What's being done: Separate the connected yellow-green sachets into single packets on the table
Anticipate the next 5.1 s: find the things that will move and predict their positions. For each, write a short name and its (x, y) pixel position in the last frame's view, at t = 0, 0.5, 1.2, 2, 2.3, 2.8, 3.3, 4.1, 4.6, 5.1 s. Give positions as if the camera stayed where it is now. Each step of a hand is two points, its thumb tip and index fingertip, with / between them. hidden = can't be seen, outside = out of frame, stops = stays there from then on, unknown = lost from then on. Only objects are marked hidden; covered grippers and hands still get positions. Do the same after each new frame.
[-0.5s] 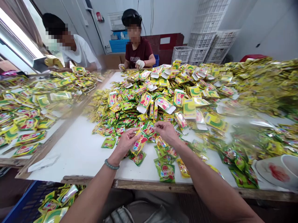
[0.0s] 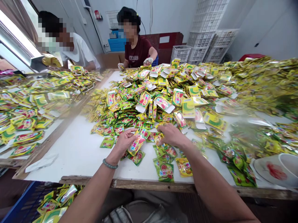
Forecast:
yellow printed carton: (136, 145) (136, 144) (136, 144) (138, 134) (137, 135) (137, 138) (136, 143) (136, 141) (129, 143) hidden
yellow sachet: (159, 139) (146, 129) (141, 131) hidden hidden hidden hidden hidden hidden hidden
right hand: (157, 142)/(157, 133) (146, 128)/(155, 129) (144, 129)/(145, 131) (144, 129)/(144, 124) (143, 128)/(144, 126) (142, 130)/(139, 130) (139, 132)/(138, 134) (142, 129)/(138, 134) (139, 128)/(135, 128) (156, 109)/(159, 105)

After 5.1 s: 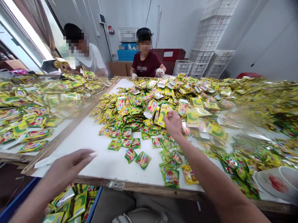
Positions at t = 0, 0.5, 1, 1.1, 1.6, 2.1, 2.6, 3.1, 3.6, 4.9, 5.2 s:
yellow printed carton: (163, 116) (140, 135) (148, 143) (148, 144) (147, 150) (147, 146) (146, 147) (147, 150) (148, 149) (149, 140) (146, 140)
green sachet: (157, 142) (157, 142) (159, 130) (156, 133) (154, 137) hidden hidden hidden hidden hidden hidden
yellow sachet: hidden hidden hidden hidden hidden hidden (164, 129) (155, 136) (149, 140) hidden hidden
left hand: (95, 160)/(95, 154) (148, 138)/(147, 136) (154, 144)/(152, 138) (155, 144)/(153, 137) (154, 145)/(153, 139) (153, 142)/(150, 137) (152, 141)/(150, 137) (154, 144)/(153, 138) (155, 145)/(154, 139) (153, 136)/(147, 130) (148, 134)/(143, 129)
right hand: (164, 116)/(167, 113) (156, 146)/(151, 138) (158, 129)/(162, 133) (155, 132)/(161, 136) (151, 136)/(159, 139) (172, 126)/(176, 122) (164, 126)/(164, 129) (154, 136)/(160, 141) (155, 141)/(153, 140) (159, 129)/(157, 127) (151, 134)/(148, 135)

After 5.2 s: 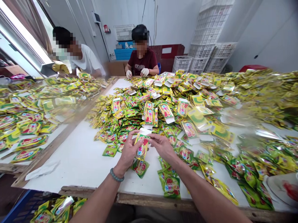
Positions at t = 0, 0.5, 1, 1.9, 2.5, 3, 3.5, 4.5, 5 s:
yellow printed carton: (142, 145) (142, 150) (143, 151) (142, 151) (139, 152) hidden hidden hidden hidden
yellow printed carton: hidden hidden hidden hidden hidden hidden (187, 125) (149, 148) (145, 146)
green sachet: hidden hidden hidden hidden hidden hidden hidden (163, 132) (157, 136)
right hand: (147, 139)/(145, 139) (148, 138)/(145, 142) (149, 139)/(147, 140) (150, 141)/(148, 141) (144, 144)/(140, 136) (177, 123)/(178, 120) (183, 128)/(192, 122) (162, 130)/(160, 128) (156, 136)/(158, 134)

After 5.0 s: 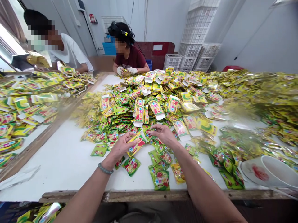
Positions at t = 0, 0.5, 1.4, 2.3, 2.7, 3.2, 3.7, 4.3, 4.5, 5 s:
yellow sachet: hidden hidden hidden (143, 130) (149, 132) hidden hidden hidden hidden hidden
yellow sachet: hidden hidden hidden hidden hidden hidden (154, 129) (146, 138) (146, 137) (144, 135)
left hand: (141, 140)/(138, 136) (141, 141)/(140, 134) (137, 138)/(136, 130) (138, 139)/(137, 131) (138, 140)/(137, 132) (137, 140)/(136, 133) (136, 140)/(134, 133) (138, 141)/(138, 134) (138, 142)/(138, 136) (140, 140)/(139, 134)
right hand: (147, 133)/(149, 131) (143, 134)/(147, 133) (165, 122)/(163, 124) (145, 129)/(148, 129) (145, 131)/(145, 130) (149, 129)/(149, 132) (153, 132)/(153, 128) (145, 135)/(144, 134) (144, 137)/(144, 134) (143, 134)/(144, 130)

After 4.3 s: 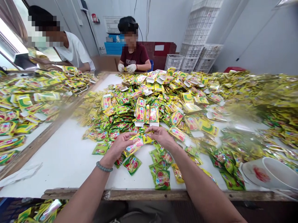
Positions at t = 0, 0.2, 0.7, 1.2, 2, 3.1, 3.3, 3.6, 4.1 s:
yellow printed carton: (134, 146) (134, 147) (135, 144) (135, 144) (136, 138) (129, 143) (130, 144) hidden hidden
yellow sachet: (148, 138) (148, 137) (145, 134) (138, 133) hidden hidden hidden hidden hidden
left hand: (140, 140)/(139, 134) (139, 142)/(139, 135) (142, 139)/(140, 133) (141, 138)/(139, 134) (138, 134)/(137, 128) (134, 132)/(130, 129) (135, 133)/(132, 129) unknown
right hand: (146, 135)/(145, 133) (145, 136)/(146, 133) (144, 134)/(145, 130) (139, 138)/(139, 129) (141, 133)/(140, 131) (138, 135)/(133, 132) (136, 136)/(132, 131) (161, 125)/(164, 120) (166, 136)/(169, 126)

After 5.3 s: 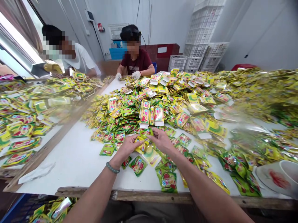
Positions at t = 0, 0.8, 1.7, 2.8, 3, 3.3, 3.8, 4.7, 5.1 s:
yellow printed carton: (153, 157) (153, 157) (146, 143) (143, 144) (143, 144) (143, 144) (143, 144) (143, 136) (141, 136)
green sachet: (144, 140) (145, 139) hidden (153, 130) (151, 132) (153, 131) (151, 133) hidden hidden
left hand: (146, 142)/(146, 139) (143, 133)/(146, 133) (144, 148)/(146, 140) (147, 144)/(147, 139) (147, 146)/(147, 138) (147, 146)/(147, 137) (148, 146)/(148, 137) (143, 135)/(141, 129) (143, 136)/(140, 127)

